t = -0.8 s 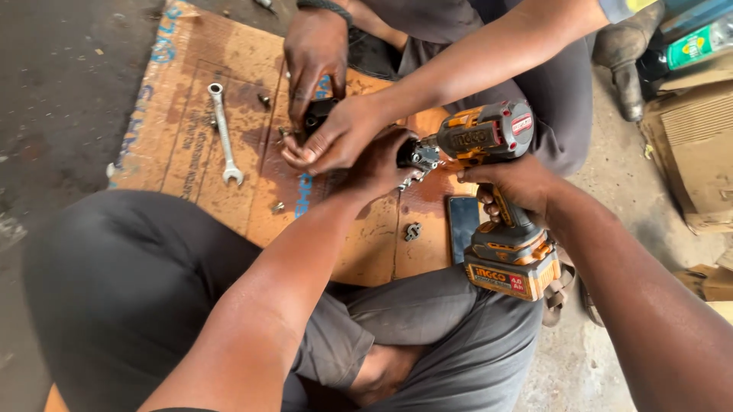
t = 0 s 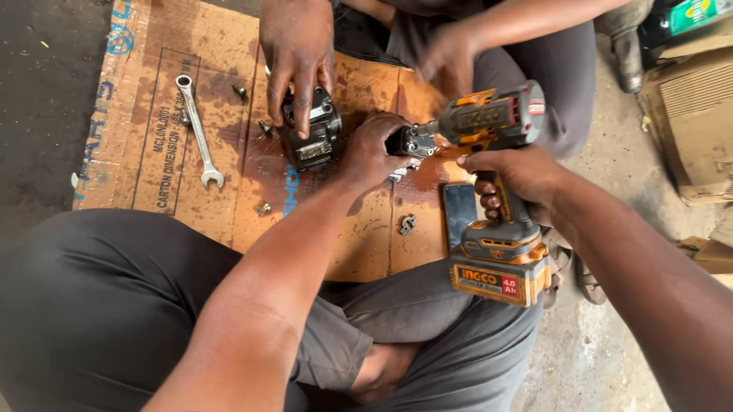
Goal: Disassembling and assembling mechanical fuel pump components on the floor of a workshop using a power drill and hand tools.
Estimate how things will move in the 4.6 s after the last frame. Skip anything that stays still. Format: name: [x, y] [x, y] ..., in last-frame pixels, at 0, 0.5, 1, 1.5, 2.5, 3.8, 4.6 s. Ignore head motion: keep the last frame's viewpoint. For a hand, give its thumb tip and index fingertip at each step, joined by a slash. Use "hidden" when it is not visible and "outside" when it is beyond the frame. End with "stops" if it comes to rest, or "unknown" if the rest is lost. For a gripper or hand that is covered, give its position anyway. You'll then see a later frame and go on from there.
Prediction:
orange and grey cordless impact drill: [504, 185] [523, 191] [534, 198] [519, 198] [518, 197] [515, 183] [522, 191]
right hand: [460, 163]/[470, 171] [484, 165]/[488, 176] [487, 170]/[493, 183] [482, 167]/[479, 181] [479, 169]/[497, 182] [478, 150]/[477, 165] [494, 149]/[485, 167]

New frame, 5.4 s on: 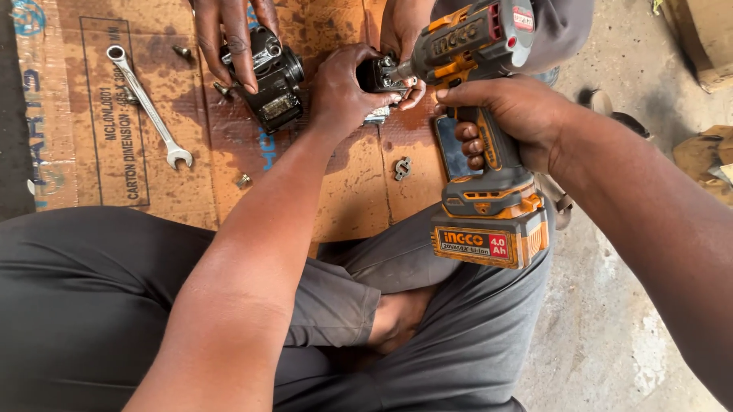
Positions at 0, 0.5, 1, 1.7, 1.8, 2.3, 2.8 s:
orange and grey cordless impact drill: [487, 128] [488, 129] [486, 127] [672, 142] [639, 135] [565, 140] [581, 137]
left hand: [395, 97]/[378, 62] [394, 95]/[376, 60] [392, 93]/[373, 53] [379, 95]/[373, 60] stops
right hand: [441, 97]/[440, 116] [437, 102]/[443, 118] [439, 99]/[437, 120] [650, 130]/[656, 112] [619, 124]/[631, 110] [551, 132]/[567, 115] [539, 160]/[555, 155]

